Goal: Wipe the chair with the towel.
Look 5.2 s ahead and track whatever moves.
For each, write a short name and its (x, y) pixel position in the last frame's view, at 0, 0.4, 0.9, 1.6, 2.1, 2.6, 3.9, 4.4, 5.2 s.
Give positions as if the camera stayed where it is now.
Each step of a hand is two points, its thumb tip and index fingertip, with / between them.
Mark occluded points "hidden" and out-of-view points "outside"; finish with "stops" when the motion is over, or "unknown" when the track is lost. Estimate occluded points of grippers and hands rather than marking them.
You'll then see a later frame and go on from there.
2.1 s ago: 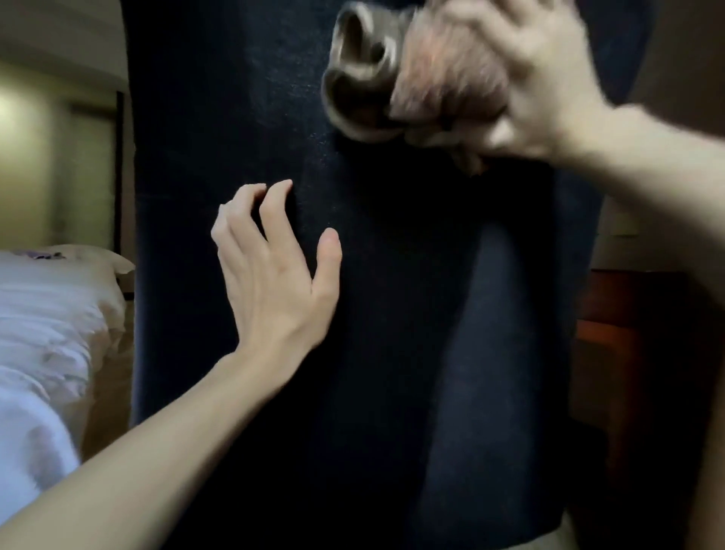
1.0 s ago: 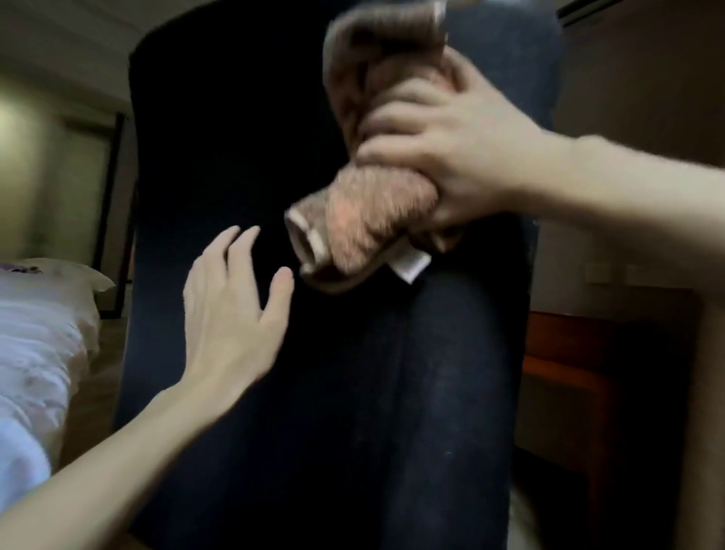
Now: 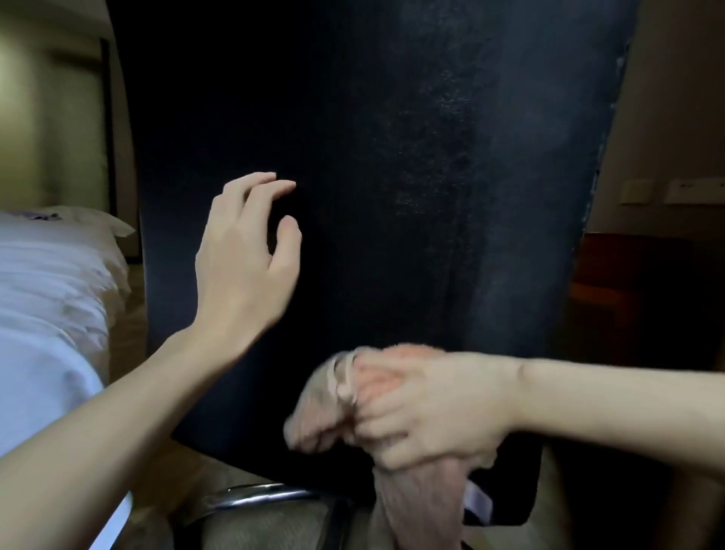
brown-pink towel: (379, 425) (487, 100) (505, 17) (452, 472) (508, 227) outside (483, 432) (471, 378) (457, 317)
black office chair: (362, 227) (353, 179) (346, 159) (372, 242) (354, 186) (335, 184) (370, 240) (376, 225) (349, 242)
left hand: (283, 218)/(286, 186) (345, 254)/(304, 187) (361, 188)/(293, 132) (358, 238)/(319, 158) (364, 243)/(300, 161) (322, 239)/(260, 172) (353, 245)/(287, 175) (378, 246)/(314, 176) (277, 284)/(242, 230)
right hand: (430, 454)/(385, 442) (499, 146)/(467, 74) (509, 53)/outside (439, 511)/(431, 442) (503, 260)/(503, 177) outside (457, 449)/(502, 395) unknown

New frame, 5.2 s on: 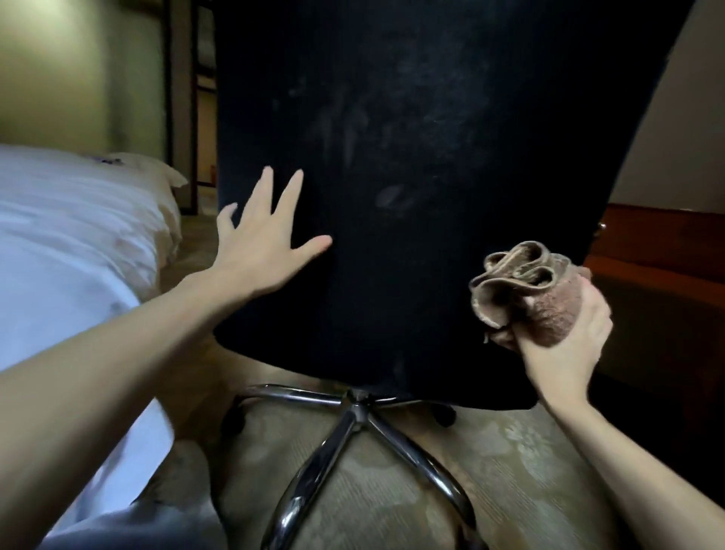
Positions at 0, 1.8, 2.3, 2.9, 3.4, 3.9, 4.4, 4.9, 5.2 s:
brown-pink towel: (530, 295) hidden hidden outside outside outside outside outside (406, 32)
black office chair: (413, 193) hidden hidden (403, 166) (407, 190) (378, 178) (343, 180) (334, 172) (365, 183)

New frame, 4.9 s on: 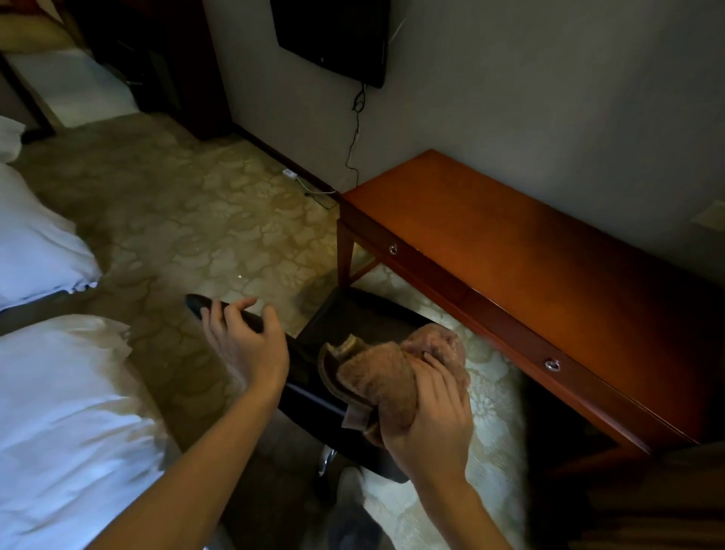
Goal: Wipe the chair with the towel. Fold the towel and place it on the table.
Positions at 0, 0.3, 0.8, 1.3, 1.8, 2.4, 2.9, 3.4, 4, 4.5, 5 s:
brown-pink towel: (387, 380) (385, 322) (406, 254) (422, 166) (323, 101) (293, 85) (289, 85) (330, 89) (387, 91) (420, 104) (472, 67)
black office chair: (321, 391) (342, 337) (370, 302) (371, 265) (360, 250) stops
left hand: (266, 308)/(257, 303) (302, 258)/(294, 257) (338, 198)/(335, 200) (344, 143)/(359, 163) (292, 81)/(309, 109) (281, 89)/(285, 90) (284, 74)/(287, 70) (316, 90)/(330, 82) (391, 70)/(394, 86) (441, 84)/(443, 96) (499, 26)/(495, 30)
right hand: (382, 402)/(400, 364) (397, 330)/(403, 329) (411, 262)/(418, 263) (416, 177)/(436, 168) (334, 84)/(331, 84) (313, 63)/(289, 73) (290, 97)/(292, 95) (315, 100)/(329, 97) (374, 107)/(384, 99) (410, 114)/(432, 109) (460, 91)/(477, 90)

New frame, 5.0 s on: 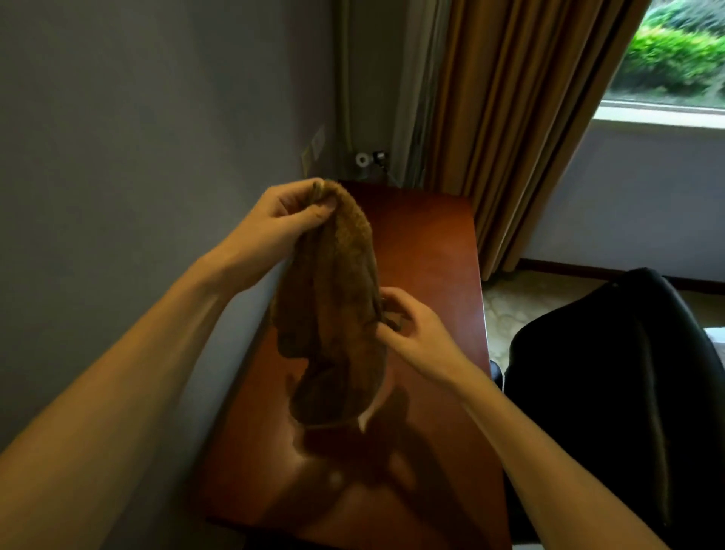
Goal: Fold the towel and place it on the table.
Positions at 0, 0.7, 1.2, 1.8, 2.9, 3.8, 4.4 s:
brown-pink towel: (331, 301) (371, 286) (383, 290) (389, 217) (365, 448) (364, 441) (280, 482)
left hand: (334, 205)/(346, 215) (298, 197)/(300, 201) (285, 219)/(281, 227) (293, 188)/(299, 191) (290, 390)/(285, 396) (313, 424)/(306, 425) (204, 463)/(200, 454)
right hand: (368, 327)/(368, 290) (447, 303)/(461, 303) (457, 273)/(468, 269) (478, 220)/(475, 211) (448, 430)/(446, 434) (418, 444)/(423, 449) (349, 498)/(351, 477)

